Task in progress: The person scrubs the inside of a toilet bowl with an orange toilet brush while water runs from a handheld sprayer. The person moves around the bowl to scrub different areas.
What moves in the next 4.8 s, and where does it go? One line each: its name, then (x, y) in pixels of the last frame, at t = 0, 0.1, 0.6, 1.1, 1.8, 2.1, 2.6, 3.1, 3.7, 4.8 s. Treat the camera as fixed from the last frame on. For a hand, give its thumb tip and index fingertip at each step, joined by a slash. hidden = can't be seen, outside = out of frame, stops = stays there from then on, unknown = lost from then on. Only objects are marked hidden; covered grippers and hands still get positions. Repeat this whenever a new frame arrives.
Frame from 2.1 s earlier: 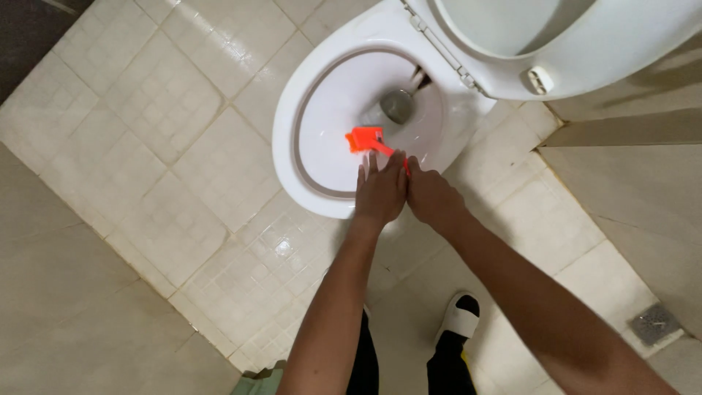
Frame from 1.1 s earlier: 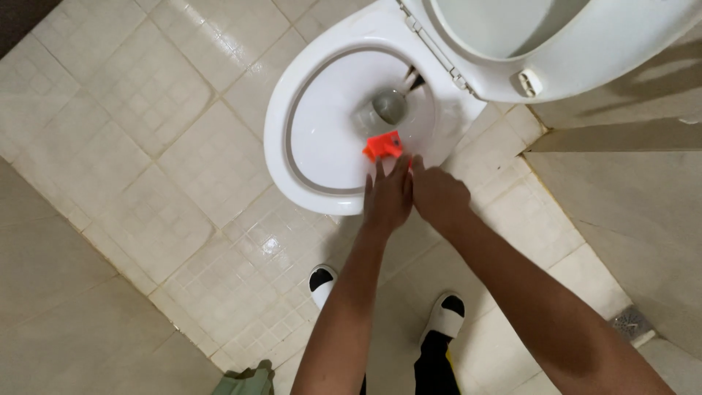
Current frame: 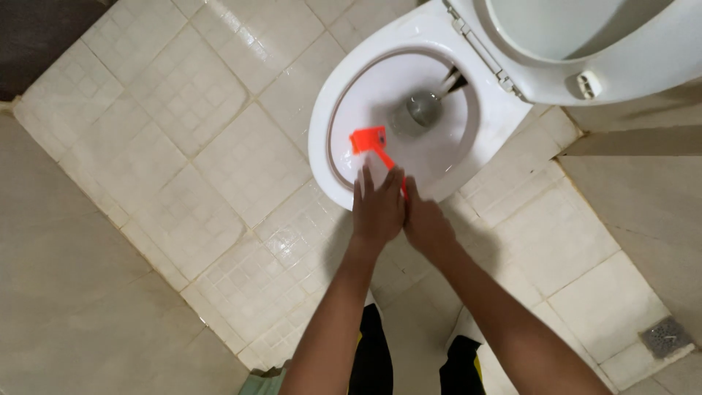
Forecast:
orange toilet brush: (386, 160) (382, 172) (375, 124) (362, 162) (372, 126) (355, 140) (359, 143) (374, 130) (359, 142) (359, 185)
left hand: (401, 196)/(398, 169) (398, 213)/(395, 186) (382, 163)/(388, 140) (371, 203)/(376, 176) (381, 166)/(385, 143) (371, 183)/(372, 161) (347, 181)/(360, 162) (366, 167)/(376, 152) (360, 175)/(364, 155) (364, 224)/(367, 200)
right hand: (402, 206)/(412, 176) (398, 218)/(408, 192) (372, 171)/(388, 152) (368, 213)/(385, 191) (370, 169)/(382, 158) (364, 190)/(375, 177) (336, 194)/(365, 173) (349, 171)/(380, 156) (354, 185)/(371, 161) (365, 239)/(374, 209)

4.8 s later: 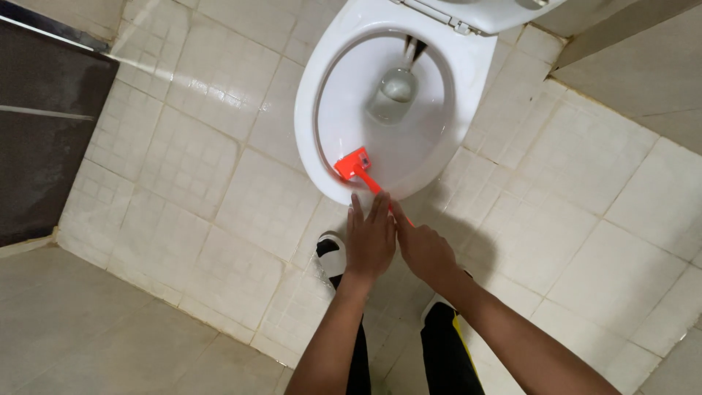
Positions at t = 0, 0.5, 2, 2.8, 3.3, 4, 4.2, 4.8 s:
orange toilet brush: (371, 183) (373, 160) (373, 172) (373, 170) (377, 167) (373, 161) (372, 162) (376, 166)
left hand: (390, 218)/(384, 194) (387, 187)/(381, 166) (387, 199)/(382, 178) (395, 196)/(385, 176) (399, 195)/(390, 175) (398, 188)/(387, 169) (402, 186)/(387, 167) (402, 177)/(386, 158)
right hand: (397, 231)/(394, 200) (398, 202)/(391, 171) (399, 214)/(394, 182) (405, 208)/(398, 178) (412, 207)/(404, 183) (412, 193)/(421, 210) (410, 186)/(424, 205) (410, 180)/(432, 201)

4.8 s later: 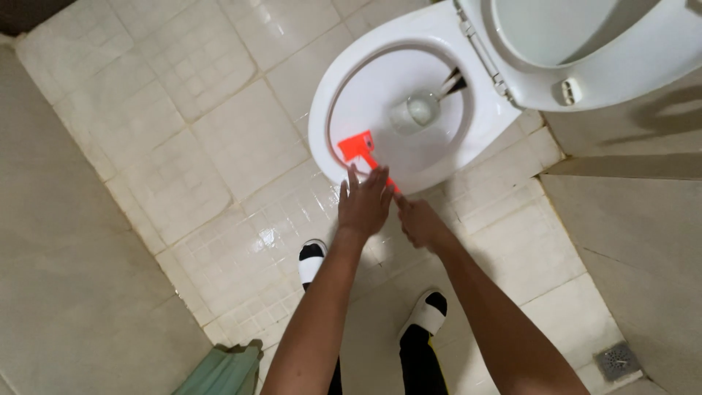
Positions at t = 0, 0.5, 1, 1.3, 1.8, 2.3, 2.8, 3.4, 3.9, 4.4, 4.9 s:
orange toilet brush: (374, 165) (369, 155) (390, 159) (369, 148) (367, 131) (367, 155) (361, 176) (365, 177) (360, 134) (382, 172) (368, 140)
left hand: (391, 187)/(385, 164) (387, 179)/(381, 160) (407, 181)/(400, 161) (385, 167)/(380, 149) (381, 155)/(375, 137) (382, 184)/(376, 165) (386, 199)/(374, 179) (387, 200)/(377, 181) (376, 158)/(369, 139) (402, 198)/(393, 177) (384, 166)/(376, 146)
right hand: (396, 193)/(404, 222) (391, 178)/(403, 208) (413, 180)/(428, 211) (390, 169)/(400, 202) (387, 159)/(392, 191) (389, 185)/(395, 218) (392, 201)/(404, 230) (393, 200)/(412, 230) (384, 160)/(384, 195) (411, 205)/(425, 235) (391, 166)/(397, 200)

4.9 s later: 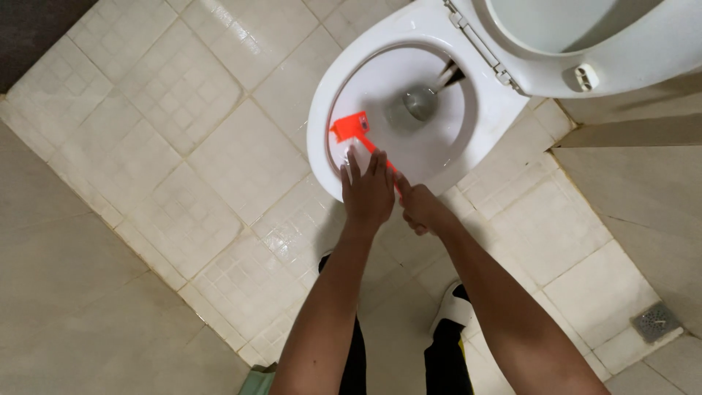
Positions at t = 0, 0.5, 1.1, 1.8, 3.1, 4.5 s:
orange toilet brush: (371, 147) (392, 170) (380, 155) (377, 149) (391, 179) (377, 164)
left hand: (390, 171)/(380, 151) (413, 198)/(401, 178) (398, 178)/(388, 157) (396, 171)/(386, 151) (414, 205)/(403, 183) (392, 192)/(387, 171)
right hand: (398, 171)/(409, 205) (422, 194)/(443, 225) (408, 174)/(422, 210) (407, 168)/(421, 203) (414, 181)/(424, 221) (403, 192)/(400, 229)

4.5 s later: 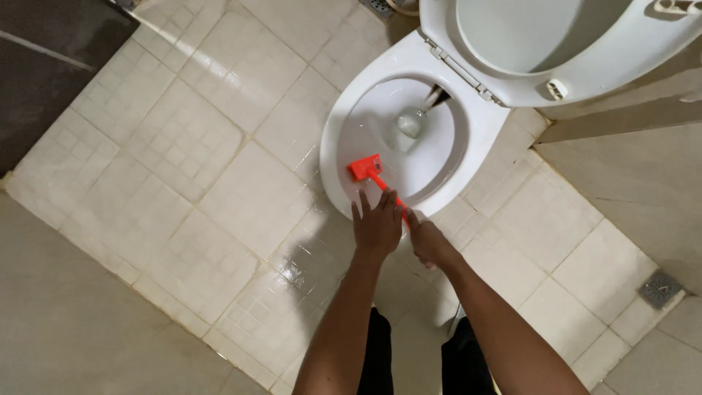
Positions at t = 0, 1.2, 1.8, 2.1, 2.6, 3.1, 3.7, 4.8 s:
orange toilet brush: (383, 187) (373, 130) (365, 117) (353, 118) (361, 162) (377, 200) (401, 192) (423, 139)
left hand: (400, 209)/(392, 191) (388, 154)/(382, 139) (378, 145)/(374, 130) (359, 148)/(359, 131) (357, 191)/(362, 175) (367, 224)/(375, 205) (382, 216)/(393, 197) (412, 151)/(418, 138)
right hand: (410, 207)/(413, 241) (397, 154)/(390, 187) (385, 144)/(379, 175) (368, 149)/(357, 178) (365, 197)/(353, 223) (361, 235)/(346, 244) (375, 224)/(357, 237) (416, 149)/(409, 169)

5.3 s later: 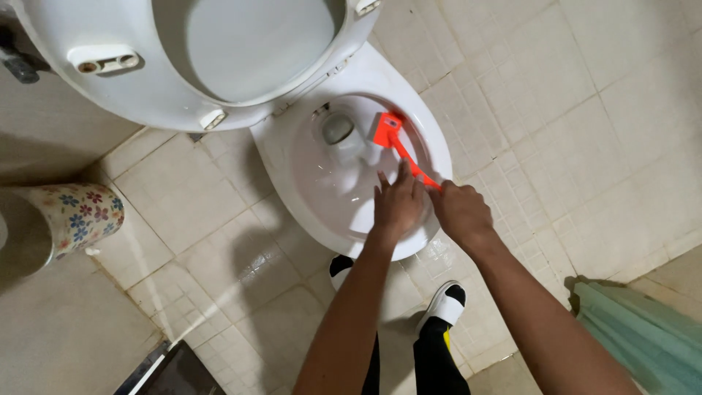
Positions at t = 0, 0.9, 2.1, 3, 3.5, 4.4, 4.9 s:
orange toilet brush: (406, 157) (388, 219) (343, 202) (356, 203) (371, 209) (379, 201) (384, 197)
left hand: (421, 182)/(403, 159) (410, 235)/(393, 215) (363, 218)/(354, 204) (378, 222)/(369, 201) (394, 225)/(383, 204) (395, 221)/(385, 199) (400, 217)/(390, 195)
right hand: (427, 189)/(444, 199) (419, 240)/(425, 264) (367, 224)/(368, 254) (383, 225)/(384, 253) (397, 225)/(413, 256) (402, 225)/(422, 257) (408, 219)/(424, 250)

